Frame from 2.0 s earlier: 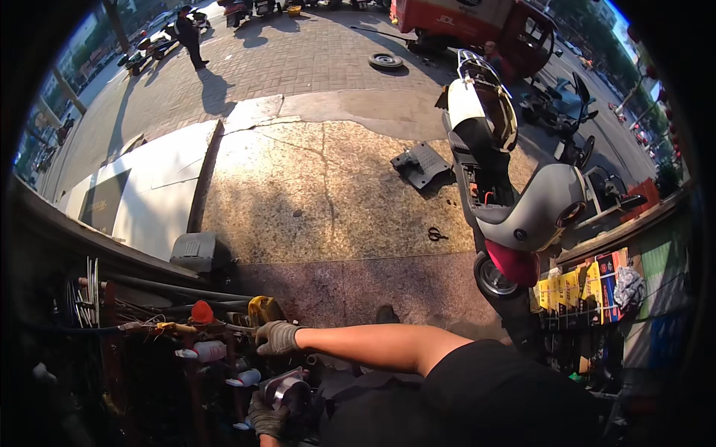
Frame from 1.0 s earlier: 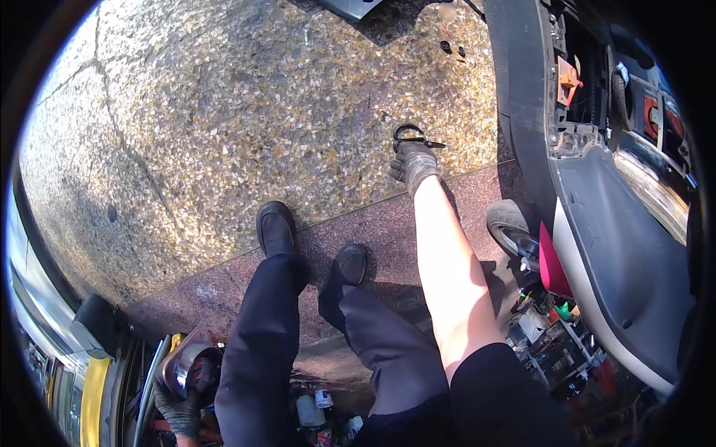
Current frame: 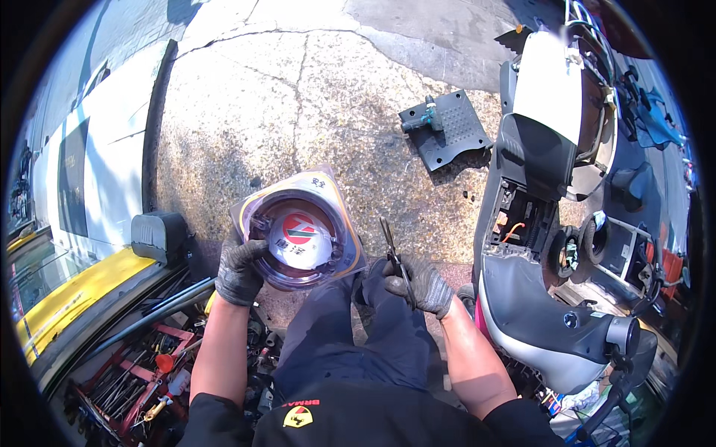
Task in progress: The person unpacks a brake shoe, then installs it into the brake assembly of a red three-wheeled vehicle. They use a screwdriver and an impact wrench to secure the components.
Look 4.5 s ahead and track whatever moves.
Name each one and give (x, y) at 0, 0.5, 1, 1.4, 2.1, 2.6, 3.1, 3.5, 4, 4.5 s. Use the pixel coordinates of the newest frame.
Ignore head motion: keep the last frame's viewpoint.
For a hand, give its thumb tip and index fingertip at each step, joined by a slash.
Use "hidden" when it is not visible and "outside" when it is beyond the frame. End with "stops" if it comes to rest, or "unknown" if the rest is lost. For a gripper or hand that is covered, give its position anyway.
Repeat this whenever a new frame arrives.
black-handled scissors: (397, 263) (426, 237) (478, 105) (468, 1) outside hidden hidden hidden outside outside
pair of curved red-brown brake shoes: (296, 235) (326, 55) outside outside outside hidden hidden hidden hidden hidden
clear plastic blister pack with printed card: (299, 229) (336, 64) outside outside outside hidden hidden hidden hidden hidden
left hand: (263, 249)/(265, 213) (278, 82)/(288, 55) outside outside outside unknown
right hand: (382, 287)/(388, 274) (390, 255)/(396, 227) (440, 132)/(439, 128) (437, 21)/(436, 27) outside unknown

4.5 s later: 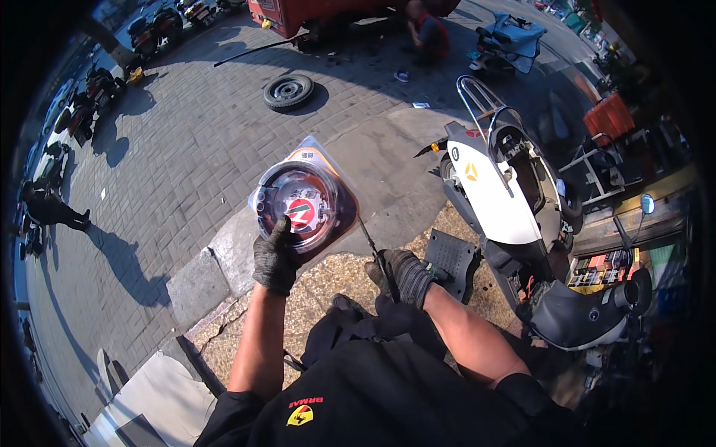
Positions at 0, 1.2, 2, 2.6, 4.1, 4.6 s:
black-handled scissors: (377, 255) (362, 248) (365, 256) (368, 251) (403, 200) (434, 198)
pair of curved red-brown brake shoes: (300, 207) (298, 226) (306, 230) (306, 233) (344, 193) (329, 179)
clear plastic blister pack with printed card: (305, 202) (303, 220) (306, 225) (309, 226) (347, 187) (335, 176)
left hand: (282, 216)/(289, 231) (285, 236)/(286, 233) (291, 239)/(288, 233) (291, 243)/(291, 236) (332, 198)/(330, 201) (316, 188)/(314, 191)
right hand: (366, 271)/(380, 273) (345, 258)/(359, 265) (354, 272)/(361, 272) (347, 254)/(363, 269) (395, 191)/(398, 227) (434, 197)/(429, 233)

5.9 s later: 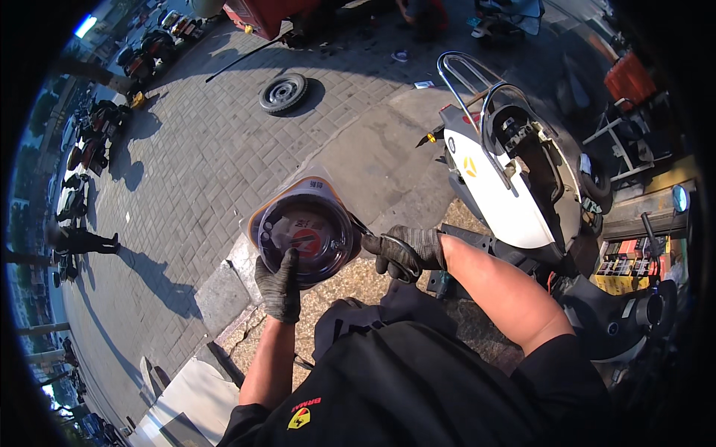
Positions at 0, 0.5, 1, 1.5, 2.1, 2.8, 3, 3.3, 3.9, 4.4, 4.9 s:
black-handled scissors: (374, 238) (373, 238) (370, 241) (376, 231) (384, 221) (424, 227) (433, 235) (430, 249) (429, 250) (421, 220) (421, 220)
pair of curved red-brown brake shoes: (305, 236) (320, 247) (319, 245) (331, 240) (350, 245) (375, 252) (366, 240) (321, 214) (299, 193) (323, 153) (309, 103)
clear plastic blister pack with printed card: (305, 231) (323, 240) (324, 237) (336, 233) (353, 239) (375, 252) (366, 241) (326, 211) (304, 191) (327, 150) (313, 101)
left hand: (292, 251)/(280, 239) (306, 259)/(300, 245) (304, 261)/(308, 256) (319, 255)/(319, 243) (337, 252)/(333, 241) (361, 252)/(353, 243) (350, 239)/(348, 233) (296, 219)/(314, 213) (275, 188)/(296, 188) (301, 144)/(317, 147) (291, 97)/(305, 99)
right hand: (359, 238)/(381, 271) (361, 232)/(379, 266) (362, 249)/(379, 261) (375, 220)/(389, 250) (391, 204)/(400, 246) (414, 214)/(420, 239) (423, 246)/(425, 239) (416, 249)/(430, 261) (415, 236)/(428, 241) (365, 144)/(357, 147) (325, 102)/(326, 92)

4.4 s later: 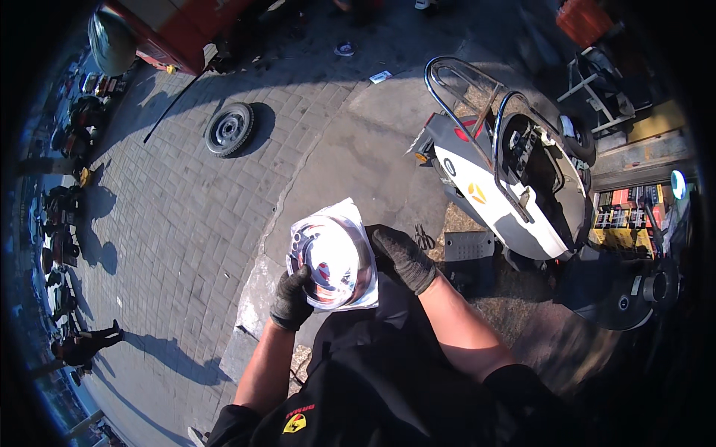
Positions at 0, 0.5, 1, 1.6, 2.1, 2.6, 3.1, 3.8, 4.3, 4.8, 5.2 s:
pair of curved red-brown brake shoes: (331, 261) (286, 194) (266, 125) (268, 68) (277, 35) (301, 17) (335, 10) (354, 10) (354, 6) (379, 13) (378, 9)
clear plastic blister pack with printed card: (335, 257) (324, 213) (316, 159) (320, 109) (340, 85) (344, 87) (358, 72) (373, 74) (370, 69) (407, 90) (379, 108)
left hand: (305, 269)/(318, 249) (261, 197)/(276, 181) (261, 125)/(254, 115) (261, 67)/(253, 66) (259, 34)/(265, 31) (292, 13)/(294, 14) (329, 5)/(327, 6) (352, 13)/(352, 4) (342, 7)/(345, 5) (363, 23)/(364, 14) (362, 44)/(361, 41)
right hand: (378, 236)/(365, 236) (309, 192)/(302, 169) (281, 151)/(286, 140) (299, 45)/(300, 47) (326, 2)/(327, 5) (355, 24)/(367, 19) (361, 10)/(364, 8) (358, 5)/(358, 10) (350, 0)/(356, 2) (386, 4)/(386, 8) (397, 1)/(392, 7)

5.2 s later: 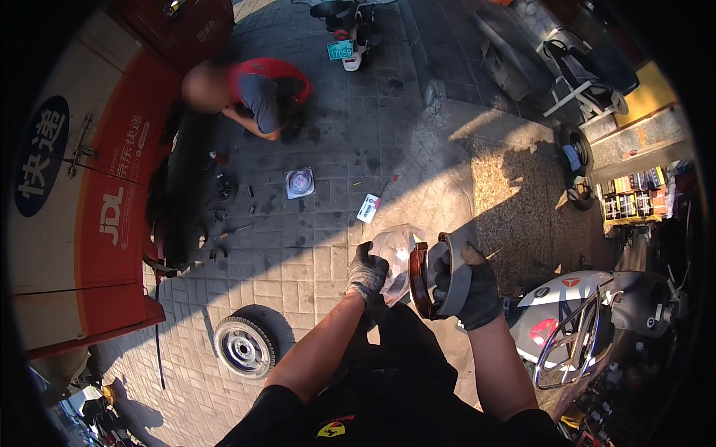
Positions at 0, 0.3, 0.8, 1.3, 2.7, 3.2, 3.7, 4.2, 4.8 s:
pair of curved red-brown brake shoes: (437, 276) (479, 298) (467, 268) (364, 248) (185, 216) (172, 220) (173, 232) (160, 218) (170, 195)
clear plastic blister pack with printed card: (396, 261) (437, 238) (466, 209) stops
left hand: (382, 262)/(370, 246) (447, 219)/(435, 211) (426, 267)/(425, 273) (245, 241)/(232, 232) (170, 237)/(179, 231) (156, 237)/(170, 228) (152, 233)/(160, 232) (168, 220)/(165, 219) (172, 210)/(170, 207)
right hand: (468, 248)/(447, 242) (506, 278)/(482, 280) (495, 246)/(476, 246) (371, 209)/(363, 225) (191, 186)/(191, 190) (178, 193)/(179, 196) (189, 222)/(194, 226) (158, 220)/(166, 219) (167, 192)/(173, 186)

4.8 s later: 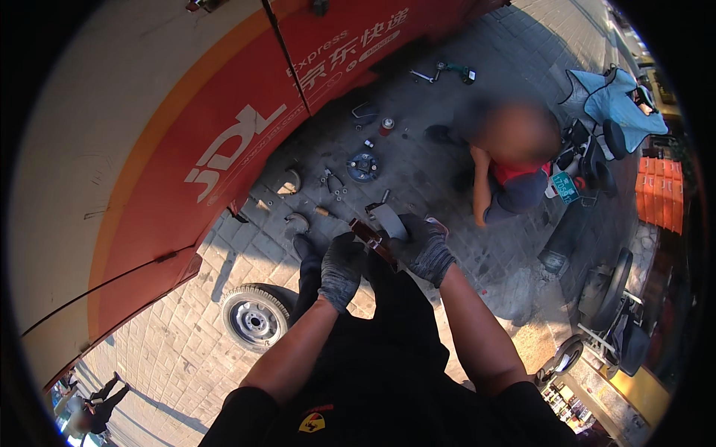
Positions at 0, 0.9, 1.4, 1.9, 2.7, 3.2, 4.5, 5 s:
pair of curved red-brown brake shoes: (378, 230) (333, 228) (339, 209) (327, 199) (325, 153) (320, 150) (290, 147) (292, 144)
left hand: (366, 255)/(355, 232) (318, 246)/(319, 219) (318, 220)/(320, 203) (313, 206)/(312, 192) (302, 153)/(298, 141) (302, 158)/(305, 141) (292, 141)/(285, 127) (297, 138)/(292, 122)
right hand: (392, 242)/(394, 224) (352, 235)/(353, 209) (370, 217)/(370, 188) (345, 208)/(348, 181) (328, 145)/(333, 138) (337, 141)/(335, 140) (285, 161)/(290, 152) (285, 157)/(293, 148)

